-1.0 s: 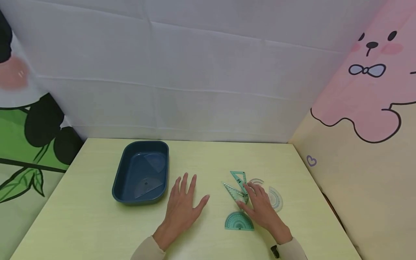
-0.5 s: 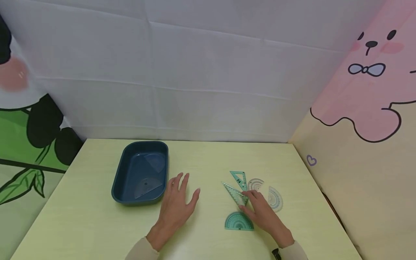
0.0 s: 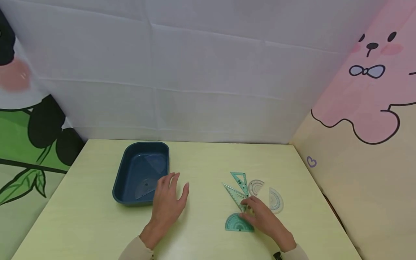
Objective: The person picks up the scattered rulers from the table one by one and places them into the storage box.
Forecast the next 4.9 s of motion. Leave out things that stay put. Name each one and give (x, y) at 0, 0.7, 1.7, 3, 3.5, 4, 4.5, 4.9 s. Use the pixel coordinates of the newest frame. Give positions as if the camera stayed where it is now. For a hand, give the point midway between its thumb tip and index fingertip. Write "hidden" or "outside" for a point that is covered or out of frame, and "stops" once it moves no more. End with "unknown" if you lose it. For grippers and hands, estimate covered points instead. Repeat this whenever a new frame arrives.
left hand: (178, 179) (160, 177) (131, 175) (115, 176) (112, 171) stops
right hand: (233, 209) (230, 216) stops

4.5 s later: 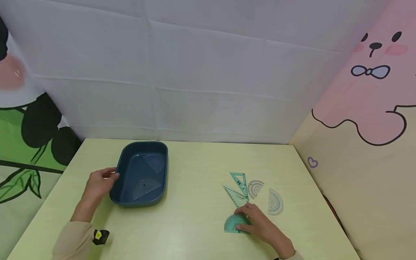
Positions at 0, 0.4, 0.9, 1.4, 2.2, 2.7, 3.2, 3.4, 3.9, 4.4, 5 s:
dark blue storage box: (140, 174) (141, 174) (143, 175) (146, 177) (154, 183) (158, 186) (162, 188) (165, 190) (170, 193) (173, 194) (179, 195)
left hand: (112, 171) (112, 171) (115, 173) (117, 175) (125, 181) (129, 184) (134, 187) (136, 188) (141, 190) (145, 192) (151, 192)

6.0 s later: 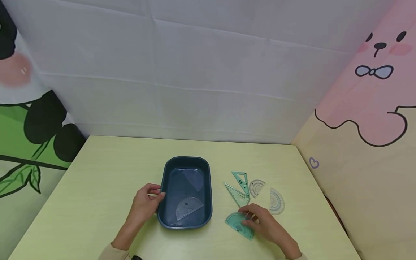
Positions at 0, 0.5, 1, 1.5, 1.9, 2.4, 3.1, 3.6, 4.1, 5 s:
teal protractor: (240, 225) (239, 221) (235, 203) (231, 194) (225, 191) (216, 188) (200, 190) (192, 195) (185, 199) (182, 206)
right hand: (234, 216) (234, 212) (232, 196) (228, 188) (223, 184) (214, 181) (200, 183) (192, 188) (184, 193) (178, 200)

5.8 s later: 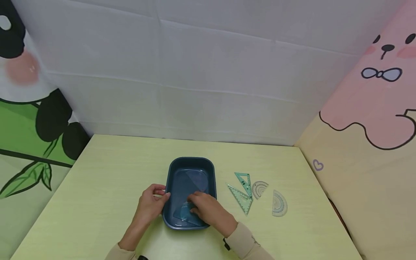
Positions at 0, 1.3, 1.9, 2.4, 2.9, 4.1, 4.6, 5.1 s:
right hand: (184, 205) (185, 199) (190, 195) (197, 189) (208, 186) (230, 194) (235, 197) (237, 198)

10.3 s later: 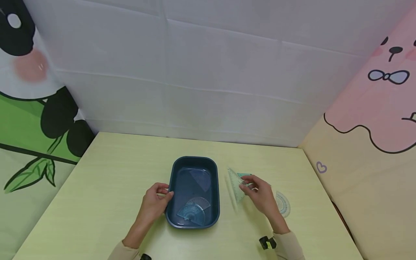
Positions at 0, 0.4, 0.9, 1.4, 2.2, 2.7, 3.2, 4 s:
light green triangle ruler: (238, 185) (234, 183) (227, 180) (218, 179) (206, 182) (199, 184) (194, 184) (190, 186)
right hand: (235, 182) (230, 180) (223, 177) (215, 176) (204, 178) (197, 180) (192, 179) (187, 183)

